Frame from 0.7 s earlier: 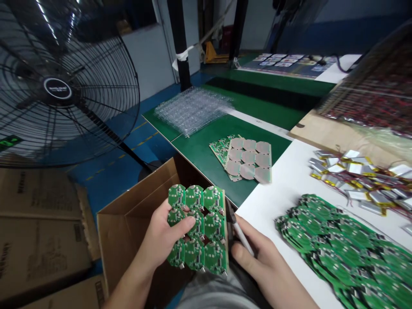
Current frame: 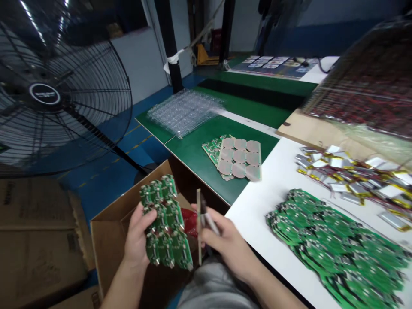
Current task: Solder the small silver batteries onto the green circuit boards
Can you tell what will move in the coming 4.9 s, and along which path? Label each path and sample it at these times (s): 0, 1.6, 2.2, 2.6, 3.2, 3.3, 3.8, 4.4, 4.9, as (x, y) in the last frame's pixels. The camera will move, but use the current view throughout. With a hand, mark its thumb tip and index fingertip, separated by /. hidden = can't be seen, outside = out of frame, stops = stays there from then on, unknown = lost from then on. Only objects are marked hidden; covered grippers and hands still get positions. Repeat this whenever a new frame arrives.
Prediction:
side cutters with grey handles: (207, 218) outside (303, 223) (245, 219) (229, 240) (228, 240) (226, 251) (217, 227) (216, 229)
green circuit board panel: (166, 223) (334, 237) stops
green circuit board panel: (239, 158) (241, 155) (235, 232) (211, 227) (184, 200) (184, 201) (184, 207) (176, 214) (177, 216)
left hand: (160, 208)/(158, 197) (233, 158)/(220, 153) (218, 200)/(221, 200) (190, 210)/(200, 204) (177, 201)/(178, 189) (176, 202)/(176, 189) (175, 208)/(177, 191) (174, 214)/(176, 203) (175, 218)/(178, 207)
right hand: (195, 230)/(188, 212) (391, 207)/(392, 187) (325, 234)/(275, 218) (229, 226)/(230, 209) (214, 250)/(214, 250) (214, 253)/(214, 249) (228, 277)/(212, 271) (206, 235)/(201, 211) (202, 243)/(197, 219)

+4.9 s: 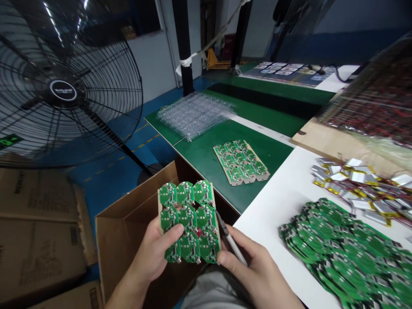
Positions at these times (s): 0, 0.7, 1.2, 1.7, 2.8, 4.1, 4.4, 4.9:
side cutters with grey handles: (229, 239) (232, 228) (227, 225) (256, 223) (236, 252) (242, 232) (245, 239) (208, 233)
green circuit board panel: (189, 221) (194, 229) (172, 219) (205, 252) (190, 212) (201, 233) (204, 243) (172, 212)
left hand: (186, 223)/(188, 212) (191, 233)/(194, 220) (168, 229)/(170, 205) (183, 228)/(195, 196) (185, 206)/(184, 197) (198, 226)/(195, 213) (196, 233)/(194, 219) (168, 210)/(163, 201)
right hand: (215, 252)/(207, 225) (217, 244)/(211, 217) (213, 229)/(213, 217) (235, 229)/(239, 217) (221, 264)/(218, 247) (229, 243)/(219, 215) (237, 252)/(215, 240) (197, 240)/(194, 220)

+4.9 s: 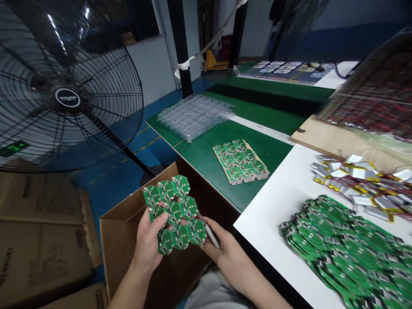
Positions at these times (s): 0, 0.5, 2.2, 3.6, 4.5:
side cutters with grey handles: (209, 232) (326, 241) hidden (228, 239) (231, 232)
green circuit board panel: (174, 213) (214, 245) (358, 256) stops
green circuit board panel: (240, 161) (240, 161) (213, 191) (191, 222) (196, 231)
left hand: (169, 210)/(164, 201) (224, 235)/(223, 221) (200, 172)/(197, 168) (186, 213)/(175, 192) (189, 223)/(178, 201)
right hand: (198, 239)/(195, 220) (279, 238)/(286, 219) unknown

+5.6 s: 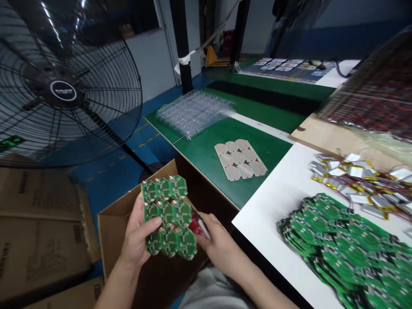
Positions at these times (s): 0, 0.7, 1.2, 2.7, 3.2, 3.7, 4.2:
side cutters with grey handles: (200, 223) (270, 221) (259, 225) (227, 237) (219, 240) (207, 229) (206, 229)
green circuit board panel: (168, 216) (206, 231) (196, 209) (189, 219) (189, 225) (182, 231) (165, 230)
left hand: (161, 215)/(153, 186) (147, 227)/(184, 191) (190, 205)/(183, 194) (189, 211)/(181, 200) (187, 216)/(182, 206) (178, 226)/(174, 215) (162, 223)/(160, 215)
right hand: (195, 237)/(192, 217) (240, 216)/(248, 210) (245, 218)/(242, 213) (219, 256)/(202, 217) (218, 249)/(200, 250) (198, 234)/(191, 214) (195, 235)/(184, 223)

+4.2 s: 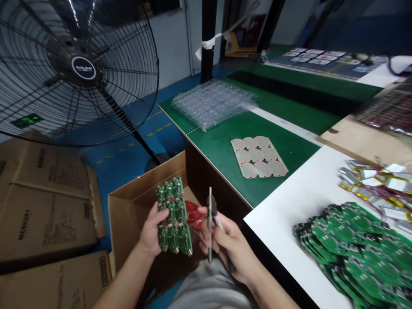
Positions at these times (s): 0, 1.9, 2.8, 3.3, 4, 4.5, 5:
side cutters with grey handles: (218, 221) (356, 246) (247, 241) (249, 246) (238, 229) (239, 234) (237, 219)
green circuit board panel: (173, 216) (379, 262) stops
green circuit board panel: (259, 157) (289, 228) (205, 199) (205, 203) (199, 214) (199, 216) (200, 220)
left hand: (173, 209)/(171, 201) (257, 201)/(266, 212) (202, 195)/(198, 187) (204, 201)/(199, 191) (199, 213)/(197, 203) (198, 213)/(198, 203) (199, 219)/(198, 209)
right hand: (208, 224)/(194, 213) (382, 268)/(319, 229) (234, 250)/(228, 240) (235, 259)/(228, 246) (225, 238)/(219, 210) (224, 246)/(216, 222) (225, 229)/(217, 207)

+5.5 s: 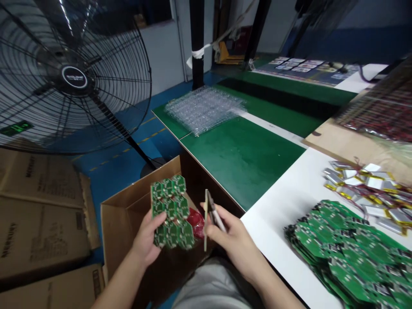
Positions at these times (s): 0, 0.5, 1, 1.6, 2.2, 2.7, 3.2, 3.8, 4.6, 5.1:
side cutters with grey handles: (216, 216) (218, 227) (242, 221) (233, 247) (237, 239) (237, 240) (238, 224) (203, 219) outside outside
green circuit board panel: (172, 212) (199, 263) (195, 216) (192, 205) (192, 209) (199, 222) (200, 227) (168, 215) (293, 255) outside
left hand: (170, 214)/(170, 205) (188, 259)/(198, 242) (190, 220)/(185, 201) (184, 205)/(185, 195) (186, 211)/(187, 200) (192, 220)/(193, 207) (194, 227)/(195, 213) (166, 216)/(166, 208) unknown
right hand: (202, 223)/(198, 207) (210, 239)/(208, 228) (227, 222)/(226, 213) (221, 260)/(219, 253) (228, 256)/(219, 244) (227, 254)/(212, 240) (223, 239)/(219, 224) (194, 215)/(188, 212) (379, 283)/(362, 250) outside

